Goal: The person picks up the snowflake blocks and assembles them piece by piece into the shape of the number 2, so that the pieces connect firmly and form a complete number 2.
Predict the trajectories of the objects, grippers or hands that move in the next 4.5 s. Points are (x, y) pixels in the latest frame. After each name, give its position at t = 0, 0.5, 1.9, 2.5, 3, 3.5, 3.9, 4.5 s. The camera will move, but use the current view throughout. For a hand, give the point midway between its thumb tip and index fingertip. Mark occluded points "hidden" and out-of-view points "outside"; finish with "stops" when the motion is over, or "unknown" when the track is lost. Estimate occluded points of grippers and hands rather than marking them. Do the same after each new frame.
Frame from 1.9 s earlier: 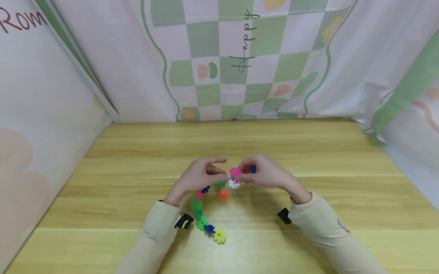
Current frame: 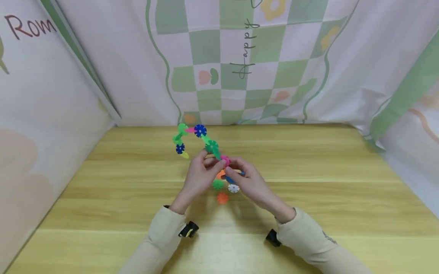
dark blue snowflake block: hidden hidden (244, 182) (243, 181) (244, 182) (234, 168) (231, 170) (229, 173)
left hand: (233, 158) (230, 159) (227, 162) (225, 163) (224, 163) (225, 163) (228, 164) (229, 166)
right hand: (232, 166) (237, 174) (246, 172) (251, 180) (252, 181) (243, 169) (238, 170) (238, 171)

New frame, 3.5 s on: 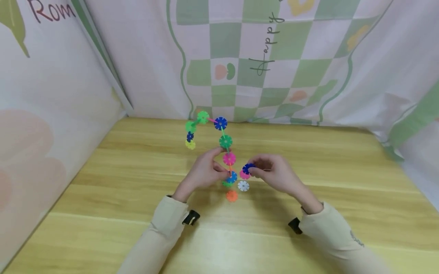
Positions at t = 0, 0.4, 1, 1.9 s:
dark blue snowflake block: (248, 168) (245, 169) (243, 172) (241, 176)

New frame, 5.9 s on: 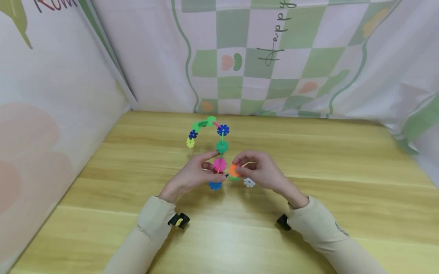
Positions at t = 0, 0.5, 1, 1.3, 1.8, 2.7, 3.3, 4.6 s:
light blue snowflake block: (260, 164) (260, 164) (260, 164) (260, 164) (260, 164) (260, 164) (262, 166) (246, 164)
left hand: (232, 164) (234, 165) (237, 174) (237, 170) (237, 168) stops
right hand: (244, 167) (242, 170) (243, 168) (244, 167) (243, 167) (267, 159) (271, 167) (259, 163)

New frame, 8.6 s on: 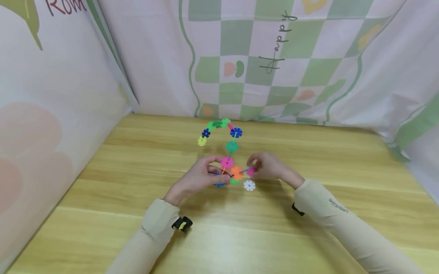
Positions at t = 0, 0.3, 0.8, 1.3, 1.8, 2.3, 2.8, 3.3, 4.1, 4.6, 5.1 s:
pink snowflake block: (251, 172) (251, 172) (254, 172) (254, 161) (254, 164) (252, 167) (253, 166) (256, 166) (261, 164) stops
right hand: (259, 171) (259, 173) (262, 171) (263, 159) (262, 162) (260, 167) (261, 165) (263, 165) (267, 162) stops

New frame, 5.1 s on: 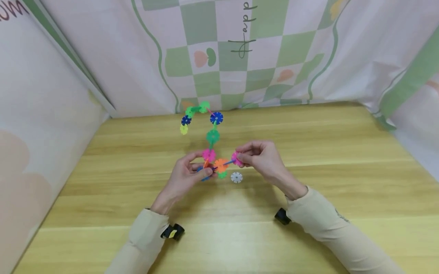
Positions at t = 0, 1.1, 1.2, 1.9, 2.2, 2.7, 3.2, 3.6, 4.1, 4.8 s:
multicolored snowflake block chain: (213, 136) (211, 135) (212, 135) (212, 135) (209, 133) (206, 134) (207, 133) (208, 134) (206, 135) (202, 136)
dark blue snowflake block: (213, 170) (210, 168) (211, 169) (212, 169) (210, 167) (209, 167) (210, 167) (209, 166) (208, 165) (200, 167)
orange snowflake block: (220, 165) (218, 163) (218, 164) (219, 162) (216, 161) (216, 162) (217, 162) (216, 161) (214, 161) (207, 162)
light blue snowflake block: (229, 162) (227, 159) (227, 160) (227, 158) (225, 156) (224, 156) (225, 156) (225, 155) (222, 155) (216, 156)
pink snowflake block: (237, 158) (236, 154) (236, 156) (234, 153) (233, 151) (233, 151) (233, 151) (233, 149) (231, 150) (224, 152)
white snowflake block: (236, 177) (236, 177) (236, 177) (236, 177) (236, 177) (236, 177) (237, 178) (238, 175) (238, 158) (239, 149)
left hand: (220, 162) (218, 161) (218, 162) (219, 162) (217, 160) (217, 159) (217, 159) (218, 158) (216, 158) (209, 159)
right hand: (247, 155) (246, 151) (246, 152) (247, 145) (247, 149) (246, 173) (244, 179) (246, 177) (248, 154) (252, 147)

